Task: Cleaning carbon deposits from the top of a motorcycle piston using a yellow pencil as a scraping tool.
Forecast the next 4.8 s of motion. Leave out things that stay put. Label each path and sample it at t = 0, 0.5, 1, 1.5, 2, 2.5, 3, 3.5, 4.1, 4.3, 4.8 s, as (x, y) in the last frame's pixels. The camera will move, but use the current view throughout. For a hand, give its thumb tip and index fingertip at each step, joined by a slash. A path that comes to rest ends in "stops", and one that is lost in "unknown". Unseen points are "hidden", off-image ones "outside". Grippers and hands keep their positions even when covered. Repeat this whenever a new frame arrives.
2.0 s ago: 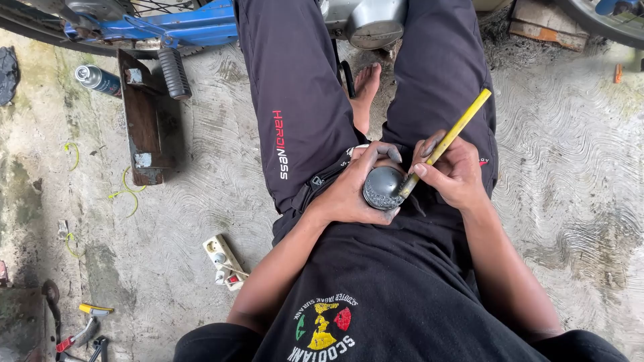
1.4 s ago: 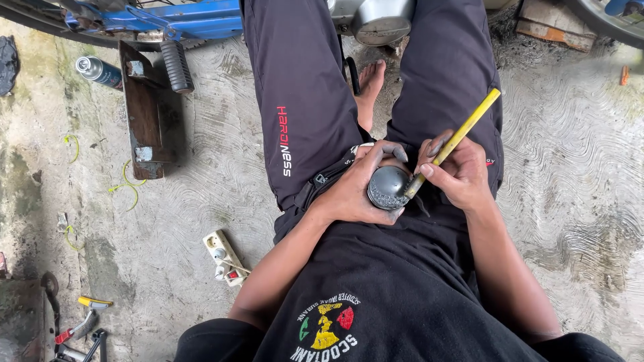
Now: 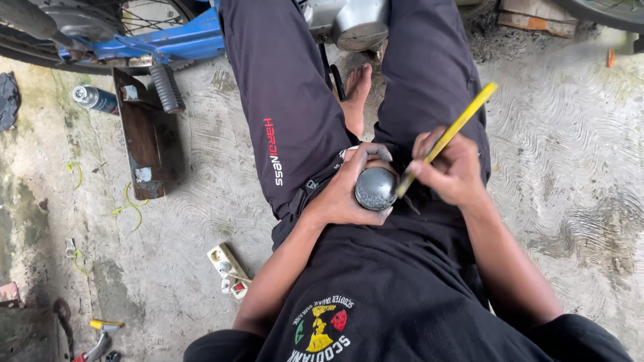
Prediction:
gray metal motorcycle piston: (375, 189) (375, 191) (374, 189) (369, 179) (371, 179) (372, 176) stops
yellow pencil-like scraper: (445, 140) (442, 142) (436, 148) (441, 151) (428, 156) (427, 153) (427, 150) (434, 148) (428, 152) (433, 150) (447, 139)
left hand: (388, 215)/(390, 159) (386, 217)/(388, 162) (386, 210)/(385, 159) (394, 186)/(373, 150) (396, 187)/(380, 155) (397, 186)/(381, 153) (393, 184)/(381, 152) stops
right hand: (409, 167)/(424, 163) (407, 171)/(420, 167) (404, 175)/(417, 171) (399, 173)/(411, 170) (384, 177)/(399, 175) (381, 174)/(398, 170) (388, 169)/(403, 168) (397, 163)/(409, 162) (385, 171)/(401, 168) (392, 167)/(406, 165) (414, 149)/(423, 152)

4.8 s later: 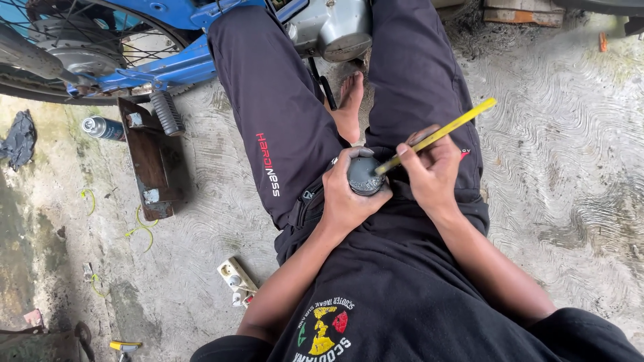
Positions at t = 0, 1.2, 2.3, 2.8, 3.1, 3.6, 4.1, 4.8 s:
yellow pencil-like scraper: (435, 137) (429, 136) (424, 140) (415, 146) (414, 145) (412, 149) (412, 149) (418, 136)
right hand: (403, 149)/(412, 152) (398, 153)/(407, 152) (391, 157)/(400, 156) (377, 168)/(390, 165) (380, 167)/(391, 163) (373, 170)/(386, 167) (373, 172)/(386, 169) (383, 159)/(394, 157)

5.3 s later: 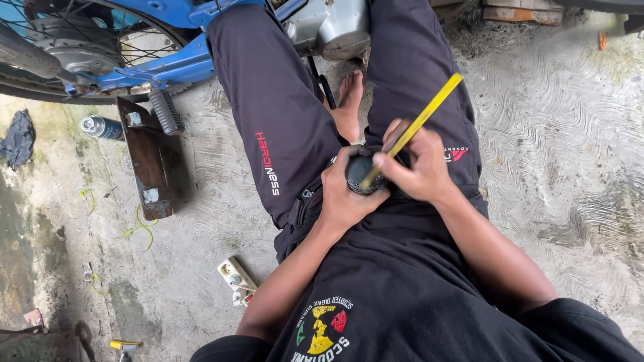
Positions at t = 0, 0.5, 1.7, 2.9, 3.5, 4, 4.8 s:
yellow pencil-like scraper: (411, 131) (402, 130) (395, 124) (398, 150) (404, 137) (398, 146) (401, 144)
left hand: (383, 183)/(368, 155) (382, 182)/(368, 158) (383, 172)/(358, 138) stops
right hand: (375, 160)/(386, 153) (368, 165)/(379, 156) (364, 159)/(373, 154) (361, 180)/(374, 173) (370, 164)/(379, 158) (366, 174)/(377, 169) (368, 174)/(379, 166)

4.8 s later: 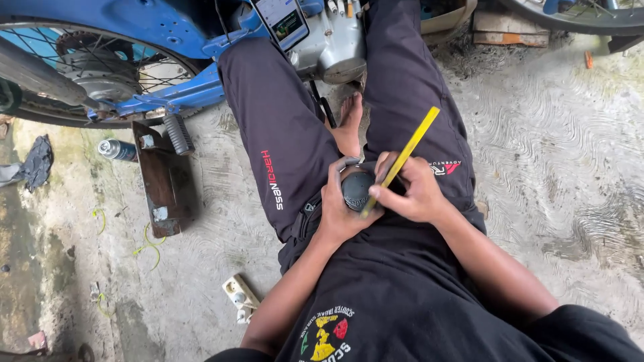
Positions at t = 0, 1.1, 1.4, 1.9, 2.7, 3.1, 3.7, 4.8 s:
gray metal motorcycle piston: (358, 191) (360, 191) (359, 191) (361, 193) (366, 202) (362, 200) (366, 201) (361, 205)
yellow pencil-like scraper: (399, 162) (407, 161) (409, 159) (412, 150) (421, 149) (411, 163) (425, 155) (416, 170)
left hand: (381, 201)/(356, 159) (380, 200)/(358, 160) (385, 192)/(356, 161) (383, 200)/(358, 163) (383, 216)/(375, 172) (382, 215)/(371, 167) (384, 213)/(372, 165) (360, 174)/(373, 165)
right hand: (369, 191)/(380, 183) (375, 187)/(387, 182) (379, 183)/(390, 178) (385, 174)/(395, 170) (390, 173)/(400, 169) (380, 191)/(390, 184) (392, 176)/(400, 174) (374, 196)/(387, 195)

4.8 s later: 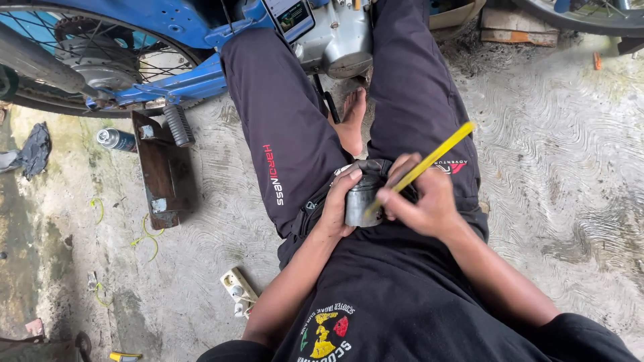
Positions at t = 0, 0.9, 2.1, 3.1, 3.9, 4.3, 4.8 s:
yellow pencil-like scraper: (419, 169) (429, 154) (409, 186) (410, 179) (406, 189) (434, 154) (417, 176)
left hand: (362, 173)/(375, 164) (360, 172)/(382, 176) (354, 175)/(376, 165) stops
right hand: (376, 195)/(389, 194) (392, 174)/(401, 171) (370, 208)/(383, 203) (370, 204)/(382, 201) (365, 208)/(377, 203) (390, 174)/(399, 173) (373, 192)/(385, 190)

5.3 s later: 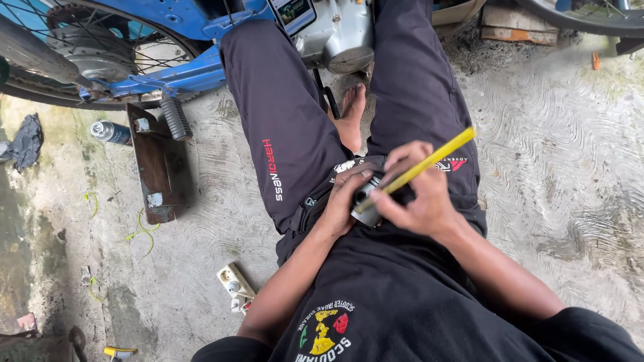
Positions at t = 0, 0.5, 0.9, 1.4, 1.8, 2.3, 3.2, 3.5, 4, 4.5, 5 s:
yellow pencil-like scraper: (415, 171) (411, 177) (436, 160) (444, 165) (423, 194) (421, 193) (440, 173) (433, 179) (437, 170) (425, 185) (417, 198)
right hand: (371, 190)/(387, 183) (369, 199)/(383, 190) (389, 176)/(402, 173) (399, 180)/(411, 180) (378, 214)/(393, 209) (376, 212)/(391, 208) (391, 189)/(404, 188) (385, 198)/(398, 196) (391, 187)/(406, 187) (377, 205)/(393, 202) (369, 214)/(386, 211)

